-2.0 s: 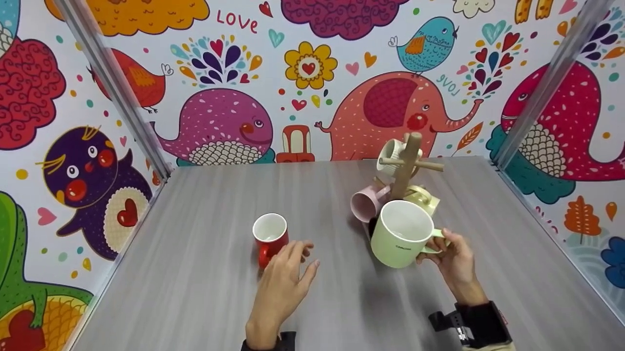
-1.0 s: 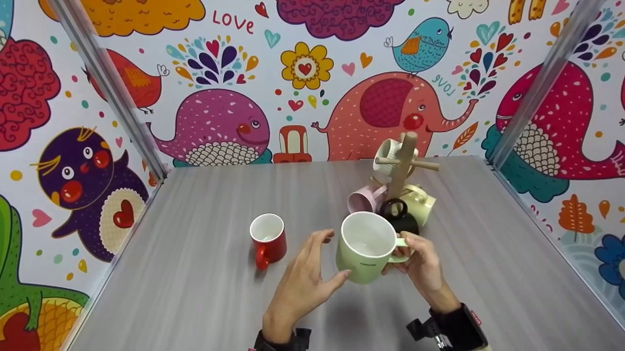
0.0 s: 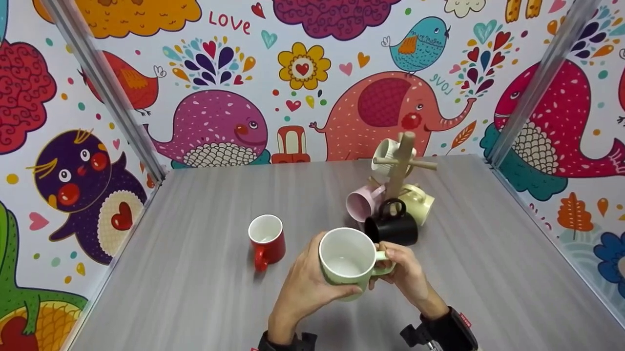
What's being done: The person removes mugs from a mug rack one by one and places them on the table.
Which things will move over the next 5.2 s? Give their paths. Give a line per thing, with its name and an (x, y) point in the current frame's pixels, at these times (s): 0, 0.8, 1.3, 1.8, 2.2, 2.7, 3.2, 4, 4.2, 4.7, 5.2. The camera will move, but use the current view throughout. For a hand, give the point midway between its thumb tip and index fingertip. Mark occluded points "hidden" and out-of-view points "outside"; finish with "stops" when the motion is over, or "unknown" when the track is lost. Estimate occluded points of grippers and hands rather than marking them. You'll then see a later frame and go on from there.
light green mug: (348, 261) (347, 255) (347, 255) (348, 253) (342, 249) (333, 244) (323, 240) (319, 236) stops
left hand: (347, 265) (348, 259) (351, 259) (349, 256) (343, 253) (334, 248) (323, 245) (318, 241) (318, 240) (317, 242) (312, 243)
right hand: (386, 264) (385, 264) (377, 262) (384, 258) (393, 239) (400, 236) (405, 238) (402, 242) stops

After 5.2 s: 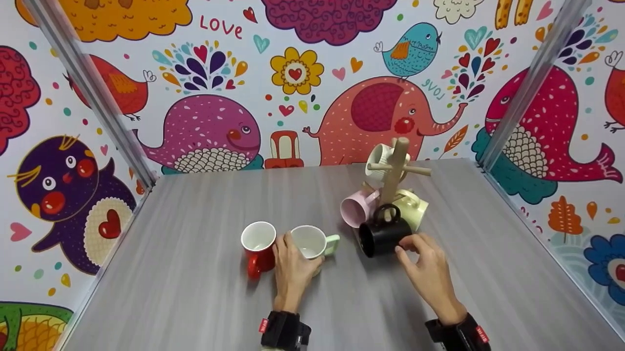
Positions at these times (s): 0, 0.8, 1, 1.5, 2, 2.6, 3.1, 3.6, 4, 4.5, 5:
light green mug: (310, 244) (302, 243) (297, 245) stops
left hand: (306, 250) (299, 247) (296, 247) (296, 247) (295, 248) (295, 247) (304, 244) (340, 257) (358, 278) (365, 283) (371, 293)
right hand: (398, 251) (396, 253) (395, 252) (394, 252) (395, 252) (398, 250) (398, 250) (399, 245) (399, 243) (410, 226) (429, 193)

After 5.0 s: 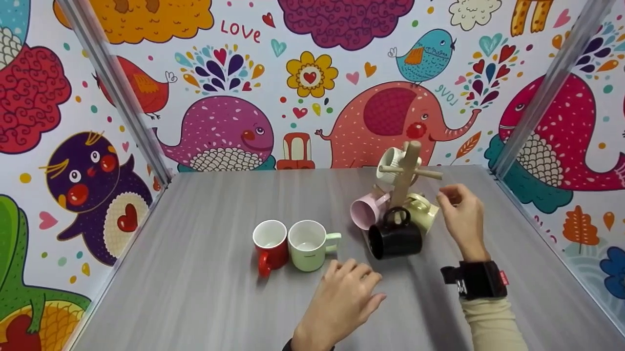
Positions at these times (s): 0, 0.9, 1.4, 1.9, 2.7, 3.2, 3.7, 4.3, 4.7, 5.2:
white textured mug: (391, 168) (391, 168) (391, 168) (390, 167) (391, 155) (392, 153) (410, 145) (429, 156) (436, 160) (445, 167)
left hand: (380, 293) (391, 309) (391, 308) (391, 308) (387, 305) (384, 305) (384, 305) (384, 307) stops
right hand: (440, 196) (429, 164) (416, 162) (412, 165) (410, 156) (411, 155) (426, 152) (442, 170) (451, 177) (461, 188)

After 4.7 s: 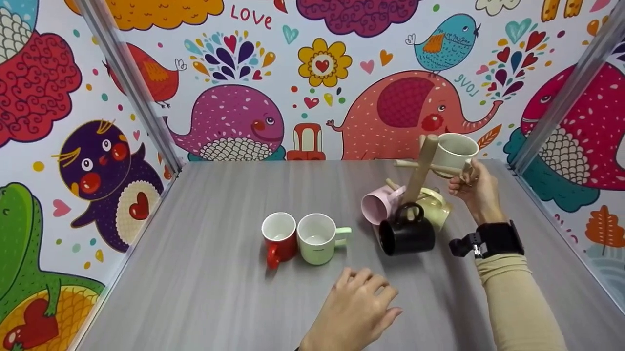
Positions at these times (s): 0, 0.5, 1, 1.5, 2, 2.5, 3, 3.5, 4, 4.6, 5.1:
white textured mug: (454, 155) (463, 163) (468, 173) (469, 187) (471, 201) (473, 217) (472, 223) (473, 224) (466, 226) (441, 235) (407, 254)
left hand: (396, 306) (398, 308) (398, 308) (396, 308) (396, 308) (396, 309) (397, 309) (401, 309) (396, 298) (383, 271) (380, 260)
right hand: (469, 174) (479, 185) (487, 198) (493, 212) (498, 227) (502, 242) (503, 248) (505, 251) (498, 251) (477, 257) (443, 273)

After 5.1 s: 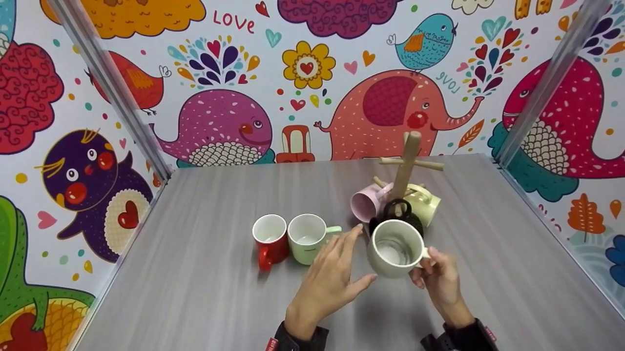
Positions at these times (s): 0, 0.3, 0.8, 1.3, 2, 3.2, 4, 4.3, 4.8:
white textured mug: (395, 249) (380, 257) (377, 261) (375, 264) (374, 263) (370, 263) (370, 256) (367, 251) (362, 248)
left hand: (369, 256) (370, 262) (375, 267) (377, 273) (378, 274) (373, 272) (373, 264) (368, 259) (362, 254)
right hand: (430, 265) (416, 271) (407, 275) (408, 280) (406, 279) (396, 280) (401, 278) (397, 278) (388, 282)

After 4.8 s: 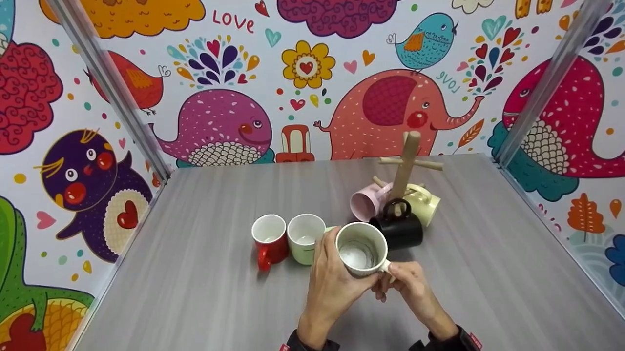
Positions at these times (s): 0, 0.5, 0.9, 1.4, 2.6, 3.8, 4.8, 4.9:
white textured mug: (361, 249) (361, 248) (358, 246) (322, 234) (237, 242) (234, 258) stops
left hand: (361, 254) (361, 253) (357, 252) (323, 239) (238, 247) (232, 264) stops
right hand: (388, 282) (386, 284) (384, 277) (417, 240) (420, 247) (419, 253) stops

